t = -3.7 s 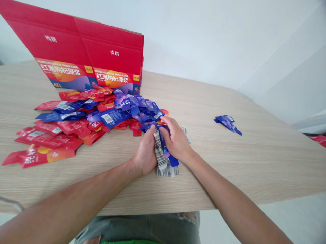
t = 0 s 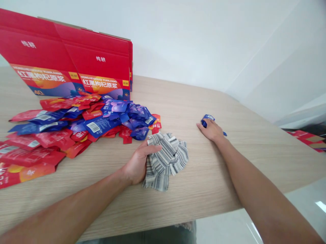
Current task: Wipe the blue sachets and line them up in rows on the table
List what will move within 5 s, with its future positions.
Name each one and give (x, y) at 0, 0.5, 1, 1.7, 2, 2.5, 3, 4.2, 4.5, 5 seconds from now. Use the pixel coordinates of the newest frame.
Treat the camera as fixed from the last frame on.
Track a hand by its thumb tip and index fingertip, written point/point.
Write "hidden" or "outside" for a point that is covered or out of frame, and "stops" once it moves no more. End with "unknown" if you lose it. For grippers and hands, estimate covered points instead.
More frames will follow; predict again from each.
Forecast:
grey striped cloth: (165, 160) (165, 163) (159, 162) (158, 169) (159, 167) (158, 164) (159, 162) (160, 171) (158, 172) (158, 169)
blue sachet: (214, 127) (190, 135) (167, 147) (173, 148) (153, 137) (158, 141) (169, 131) (158, 158) (156, 164) (166, 147)
blue sachet: (208, 119) (188, 127) (186, 130) stops
left hand: (163, 147)/(166, 141) (162, 148)/(166, 141) (149, 135)/(165, 134) (144, 131)/(157, 126) (147, 130)/(159, 125) (149, 133)/(161, 129) (152, 138)/(164, 133) (145, 131)/(158, 127) (147, 131)/(160, 127) (155, 139)/(167, 137)
right hand: (198, 123)/(202, 121) (185, 135)/(187, 131) (170, 146)/(165, 130) (141, 142)/(142, 126) (145, 137)/(146, 121) (153, 131)/(155, 117) (162, 125)/(159, 120) (142, 145)/(139, 130) (143, 141)/(144, 127) (157, 132)/(159, 122)

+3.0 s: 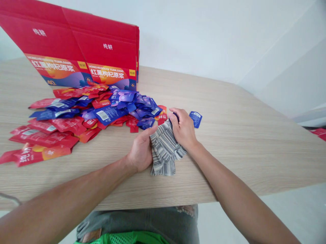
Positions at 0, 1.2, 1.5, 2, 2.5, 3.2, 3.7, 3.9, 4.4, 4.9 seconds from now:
grey striped cloth: (165, 150) (165, 159) (163, 159) (163, 155) (168, 152) (163, 156) (171, 152) (172, 150) (170, 147) (165, 156)
blue sachet: (176, 119) (165, 145) (162, 151) (172, 135) (151, 118) (118, 91) (108, 106) stops
blue sachet: (196, 119) (196, 119) (196, 119) (196, 119) (196, 119) (196, 119) (189, 122) (188, 116) (195, 109) hidden
left hand: (159, 126)/(170, 122) (152, 120)/(164, 116) (153, 120)/(166, 117) (162, 127)/(173, 126) (169, 135)/(173, 135) (170, 141)/(172, 135) (173, 140)/(173, 139) (171, 136)/(172, 136) (158, 128)/(167, 127) (148, 120)/(165, 116)
right hand: (169, 114)/(165, 110) (148, 133)/(146, 119) (149, 129)/(150, 117) (163, 121)/(165, 112) unknown

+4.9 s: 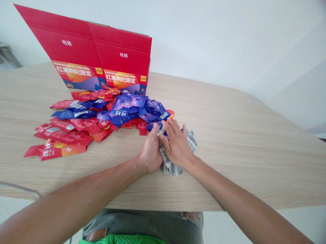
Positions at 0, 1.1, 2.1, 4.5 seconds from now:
grey striped cloth: (173, 160) (173, 151) (169, 166) outside
blue sachet: hidden (196, 136) (171, 164) (184, 146)
left hand: (158, 123)/(174, 120) (168, 127)/(181, 128) (175, 136)/(179, 139) (36, 99)/outside
right hand: (159, 134)/(159, 121) (189, 124)/(187, 113) (166, 138)/(168, 121) (183, 140)/(187, 141)

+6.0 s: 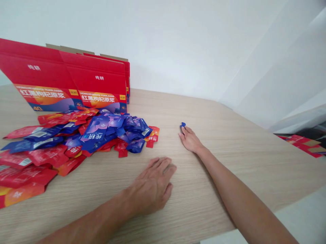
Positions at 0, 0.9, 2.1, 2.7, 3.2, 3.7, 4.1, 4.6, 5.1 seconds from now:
blue sachet: (97, 131) (99, 124) (146, 165) (151, 164) (152, 164) (153, 165) (157, 167) (165, 162) (202, 132)
blue sachet: (184, 127) (184, 131) (187, 133) stops
left hand: (171, 184)/(177, 170) (103, 128)/(94, 117) (147, 160)/(155, 152) (152, 170)/(155, 161) (149, 172)/(155, 148) (149, 169)/(156, 149) (150, 172)/(161, 150) (146, 148)/(139, 135) (154, 162)/(157, 149)
right hand: (179, 133)/(181, 128) (182, 133)/(186, 127) (158, 145)/(155, 141) (153, 174)/(150, 159) (154, 172)/(151, 161) (154, 172)/(150, 162) (152, 160)/(153, 159) (162, 155)/(167, 155) (205, 129)/(205, 133)

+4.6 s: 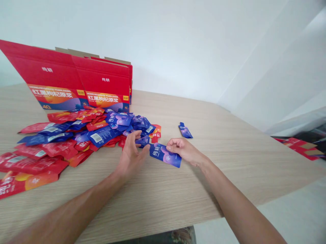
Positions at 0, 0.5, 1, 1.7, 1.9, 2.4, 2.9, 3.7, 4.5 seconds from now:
blue sachet: (120, 119) (120, 119) (120, 119) (120, 119) (120, 119) (120, 119) (118, 121) (142, 137) (209, 129)
blue sachet: (165, 155) (199, 131) (193, 131) (192, 128) stops
left hand: (148, 143)/(142, 132) (155, 157)/(158, 145) (155, 158)/(159, 147) (156, 161)/(161, 150) (156, 161)/(160, 150) (154, 158)/(160, 148) (139, 148)/(138, 139) (144, 136)/(143, 143) (154, 149)/(155, 143)
right hand: (163, 150)/(167, 151) (203, 128)/(203, 132) (200, 129)/(201, 129) (182, 131)/(183, 128) (182, 130)/(182, 127) (161, 124)/(163, 118) (121, 127)/(124, 119) (142, 145)/(150, 140) (205, 132)/(210, 133)

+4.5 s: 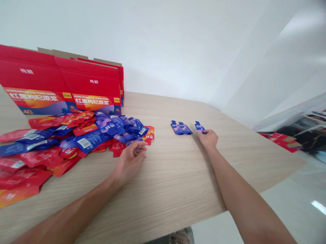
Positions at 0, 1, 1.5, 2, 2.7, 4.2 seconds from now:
blue sachet: (201, 128) (192, 128) stops
blue sachet: (108, 125) (108, 125) (108, 125) (110, 125) (132, 144) (167, 124)
left hand: (146, 152)/(147, 145) (148, 153)/(149, 148) (143, 152)/(144, 142) (122, 144)/(114, 132) (133, 137)/(132, 144) (143, 151)/(148, 148)
right hand: (197, 131)/(202, 132) (196, 129)/(194, 130) (181, 124)/(182, 119) (118, 131)/(121, 124) (135, 127)/(142, 119) (165, 126)/(169, 126)

